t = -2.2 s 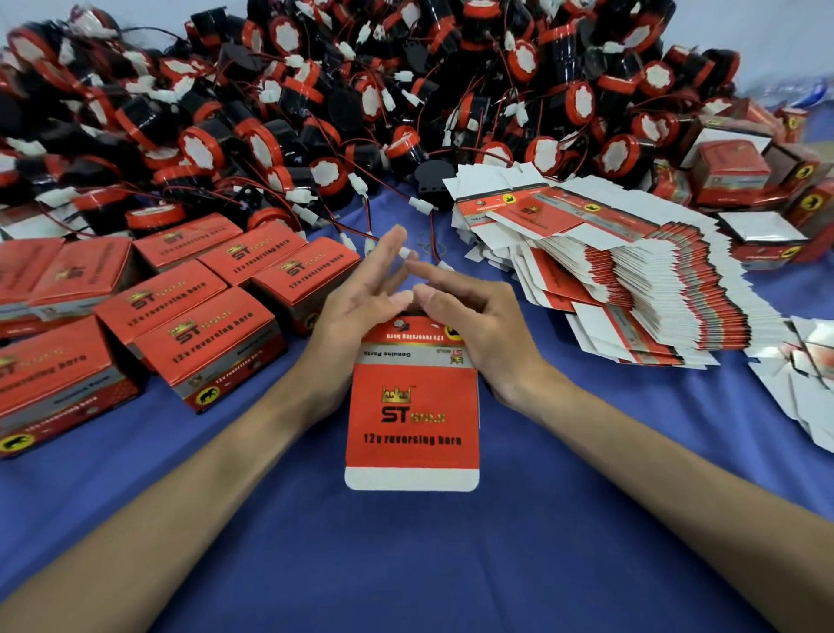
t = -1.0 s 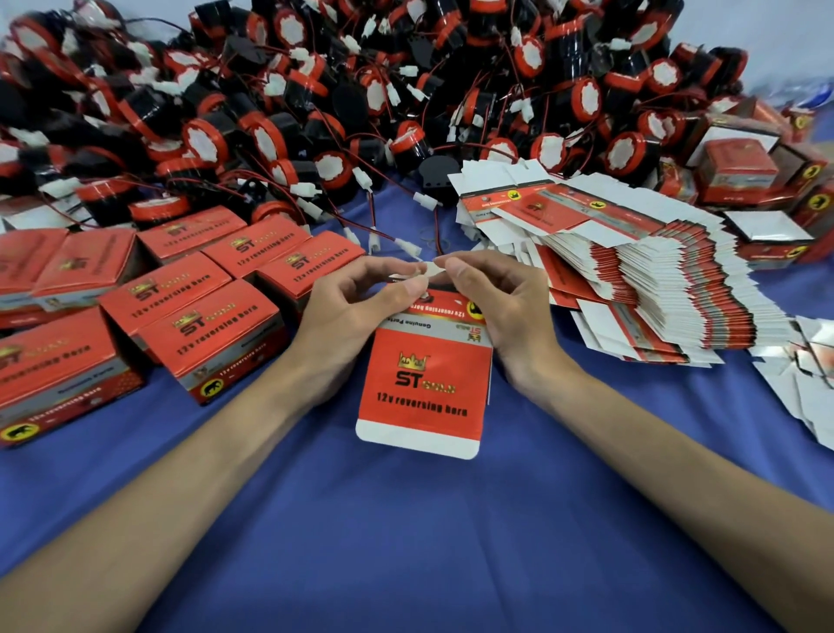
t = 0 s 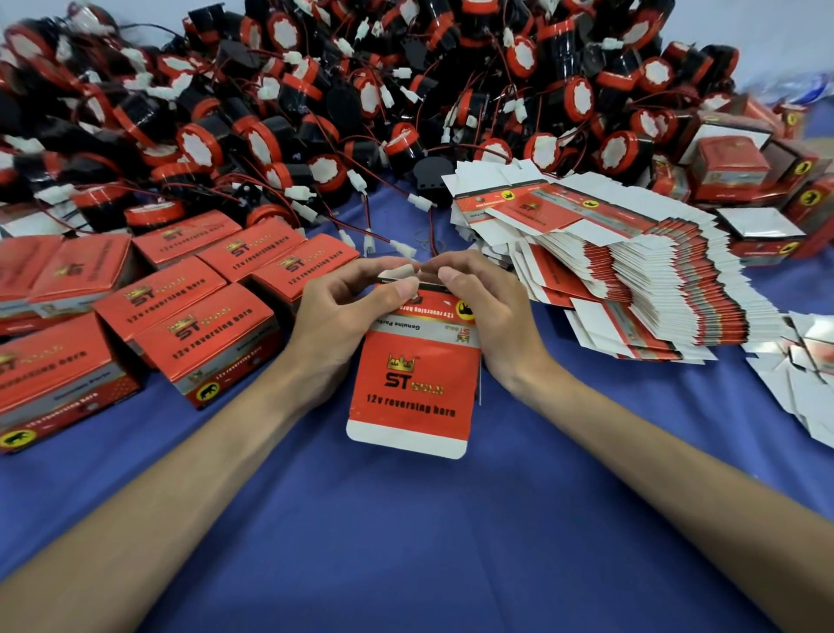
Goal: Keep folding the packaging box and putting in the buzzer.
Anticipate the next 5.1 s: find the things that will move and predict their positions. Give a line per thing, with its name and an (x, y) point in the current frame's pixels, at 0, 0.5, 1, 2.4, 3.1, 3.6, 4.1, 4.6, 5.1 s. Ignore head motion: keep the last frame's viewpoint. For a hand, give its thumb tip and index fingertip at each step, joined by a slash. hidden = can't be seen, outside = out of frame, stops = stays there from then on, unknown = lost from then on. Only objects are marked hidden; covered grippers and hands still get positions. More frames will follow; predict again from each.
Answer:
red horn packaging box: (417, 355) (422, 346) (422, 323) (425, 339) (412, 326) (435, 281) (450, 273) (430, 263) (422, 285)
left hand: (417, 283)/(415, 265) (415, 281)/(429, 271) (393, 258)/(393, 285) (401, 263)/(411, 286) (375, 262)/(374, 284) (344, 226)/(402, 261) (386, 261)/(415, 255) (371, 252)/(412, 237) (355, 232)/(417, 258)
right hand: (444, 269)/(423, 274) (459, 242)/(452, 256) (445, 243)/(438, 243) (445, 253)/(443, 296) (419, 270)/(410, 284) (436, 266)/(437, 243) (440, 272)/(446, 249) (433, 262)/(427, 246) (440, 270)/(440, 228)

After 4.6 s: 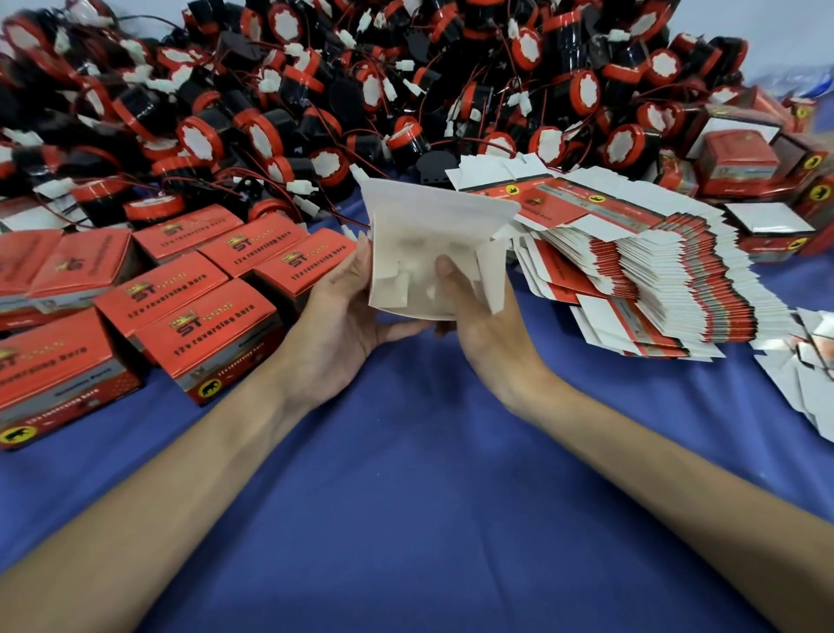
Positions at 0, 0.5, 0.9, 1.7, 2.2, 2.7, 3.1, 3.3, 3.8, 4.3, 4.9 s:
red horn packaging box: (434, 258) (426, 282) (452, 284) (391, 293) (376, 288) (384, 289) (387, 286) (400, 285) (398, 238) stops
black and red buzzer: hidden hidden hidden hidden hidden hidden (450, 236) (486, 276) (439, 326) (417, 291) (419, 307)
left hand: (374, 248)/(416, 233) (358, 227)/(421, 254) (406, 234)/(425, 257) (337, 252)/(351, 271) (358, 260)/(336, 263) (361, 270)/(347, 264) (362, 269)/(341, 253) (401, 258)/(335, 216) (465, 320)/(427, 267) (440, 292)/(393, 266) (422, 312)/(404, 275)
right hand: (438, 258)/(430, 242) (445, 266)/(444, 223) (440, 262)/(456, 235) (446, 230)/(419, 250) unknown

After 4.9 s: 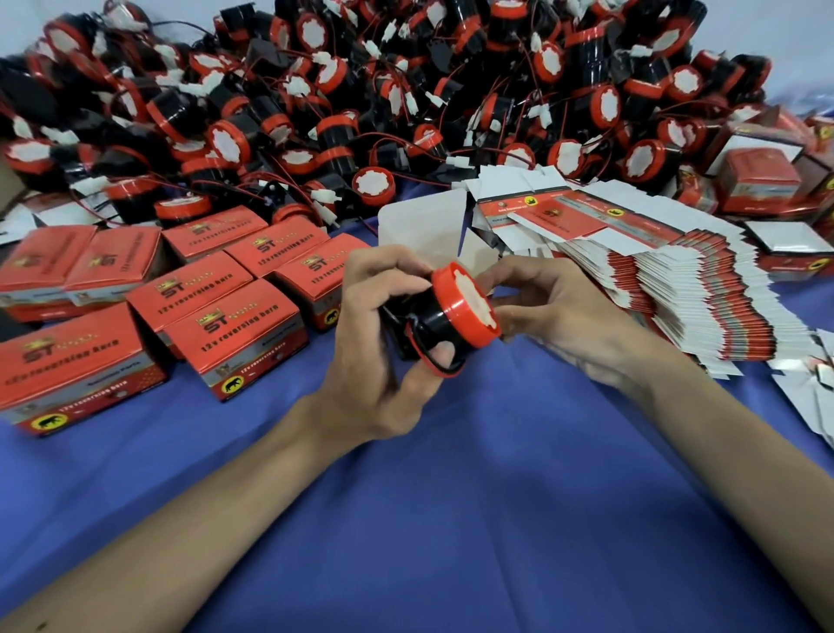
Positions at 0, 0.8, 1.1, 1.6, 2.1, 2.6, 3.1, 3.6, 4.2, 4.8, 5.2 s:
red horn packaging box: (427, 241) (427, 241) (427, 241) (433, 295) (431, 289) (439, 287) (438, 290) (438, 290) (441, 306) stops
black and red buzzer: (443, 313) (447, 298) (456, 302) (450, 241) (446, 273) (444, 289) (436, 298) (440, 295) hidden hidden hidden
left hand: (446, 319)/(429, 281) (443, 298)/(434, 253) (449, 303)/(444, 260) (419, 279)/(409, 238) (411, 300)/(399, 267) (436, 296)/(427, 269) (411, 293)/(409, 262) (426, 261)/(464, 262) (457, 278)/(444, 264) (427, 295)/(437, 266) (434, 312)/(442, 273)
right hand: (469, 328)/(473, 304) (465, 315)/(476, 206) (451, 326)/(455, 251) (440, 261)/(448, 194) (445, 291)/(452, 237) (446, 278)/(430, 246) (458, 287)/(460, 289) (461, 281)/(472, 238) (477, 247)/(456, 254) (466, 293)/(470, 261) (465, 300)/(460, 269)

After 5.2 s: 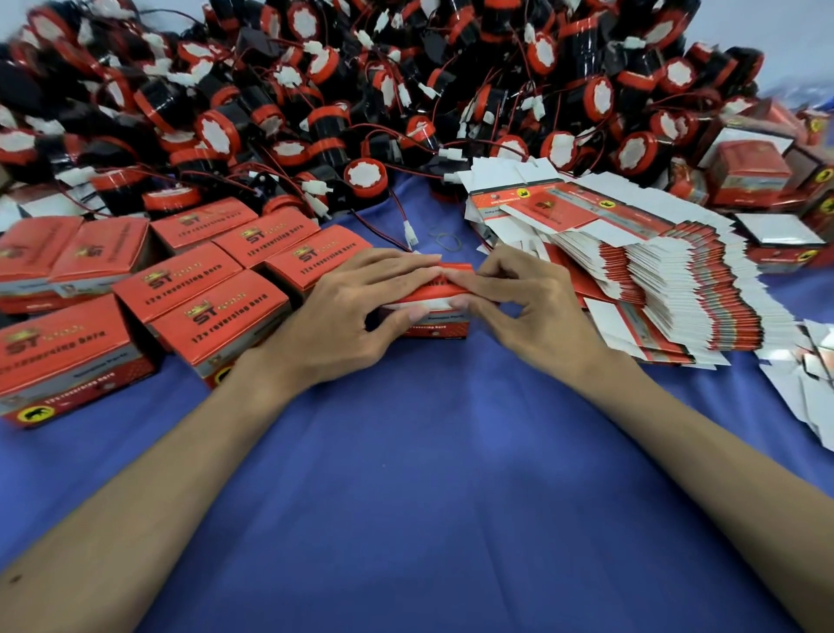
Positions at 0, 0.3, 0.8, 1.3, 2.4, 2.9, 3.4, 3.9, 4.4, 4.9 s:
red horn packaging box: (431, 298) (430, 301) (432, 300) (427, 298) (339, 287) stops
red horn packaging box: (562, 207) (562, 207) (562, 207) (562, 207) (527, 219) (479, 225) (477, 251) (494, 252) (458, 221) (433, 228)
left hand: (425, 303)/(434, 265) (432, 306)/(438, 261) (428, 300)/(435, 264) (439, 303)/(454, 275) (460, 324)/(470, 322) (469, 276)/(363, 184) (420, 261)/(351, 192) (459, 289)/(444, 289) (403, 273)/(422, 275) (417, 272)/(432, 270)
right hand: (456, 291)/(451, 260) (446, 296)/(444, 268) (448, 302)/(440, 285) (542, 229)/(558, 192) (547, 245)/(546, 252) (473, 260)/(475, 243) (473, 254)/(459, 231) (525, 190)/(527, 197) (435, 266)/(462, 208) (445, 274)/(488, 187)

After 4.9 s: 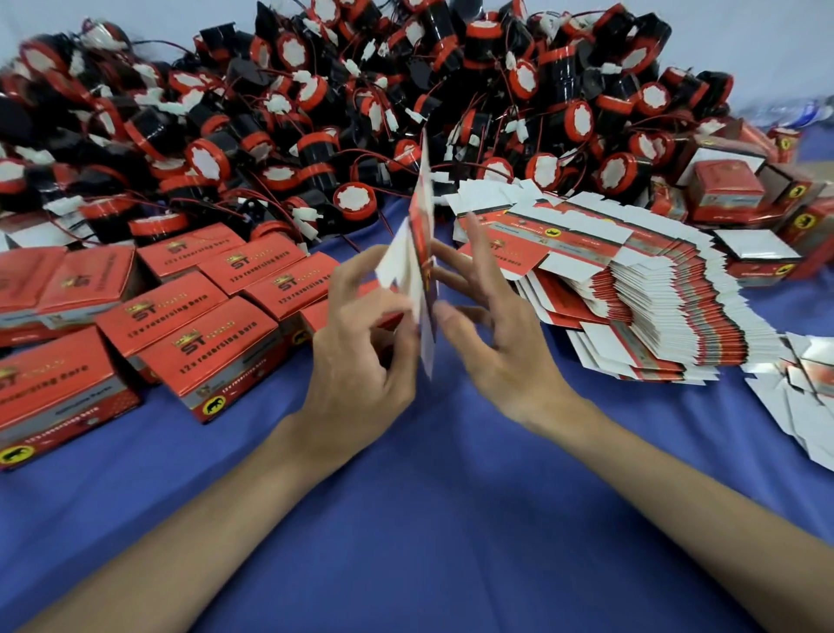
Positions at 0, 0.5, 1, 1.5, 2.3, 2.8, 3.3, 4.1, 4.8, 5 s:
red horn packaging box: (417, 261) (430, 272) (448, 273) (449, 258) (440, 284) (474, 289) (449, 303) (455, 315) (469, 349) (463, 349)
left hand: (405, 298)/(420, 295) (406, 334)/(421, 232) (374, 297)/(402, 226) (365, 303)/(404, 229) (450, 321)/(409, 238) unknown
right hand: (434, 298)/(473, 213) (401, 350)/(444, 219) (440, 338)/(480, 196) (416, 333)/(517, 187) (412, 355)/(441, 258) (520, 304)/(520, 196) (461, 291)/(472, 229) (506, 247)/(498, 286) (514, 273)/(468, 296) (459, 299)/(456, 296)

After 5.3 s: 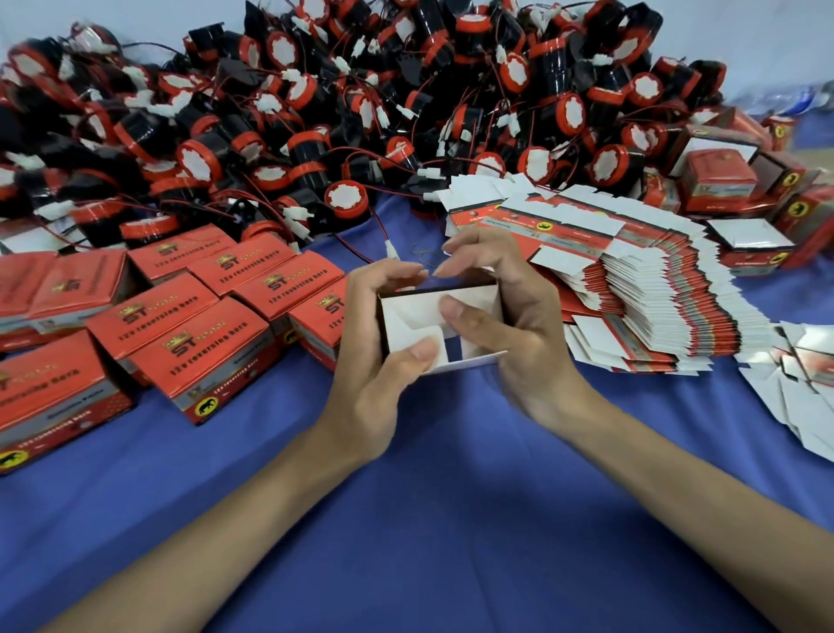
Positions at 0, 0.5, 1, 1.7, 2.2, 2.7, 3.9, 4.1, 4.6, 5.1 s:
red horn packaging box: (443, 326) (448, 326) (404, 304) (390, 283) (392, 285) (416, 304) (424, 292) (433, 288) (423, 308) (437, 302)
left hand: (432, 333)/(425, 275) (438, 332)/(431, 273) (391, 313)/(374, 261) (380, 308)/(365, 257) (368, 301)/(359, 246) (392, 315)/(398, 285) (398, 297)/(378, 257) (443, 312)/(397, 253) (409, 298)/(384, 240) (420, 302)/(399, 240)
right hand: (437, 303)/(440, 274) (456, 282)/(447, 262) (449, 286)/(427, 206) (459, 289)/(445, 210) (419, 329)/(409, 269) (426, 316)/(440, 218) (445, 309)/(482, 189) (469, 268)/(487, 195) (420, 322)/(415, 279) (423, 289)/(438, 270)

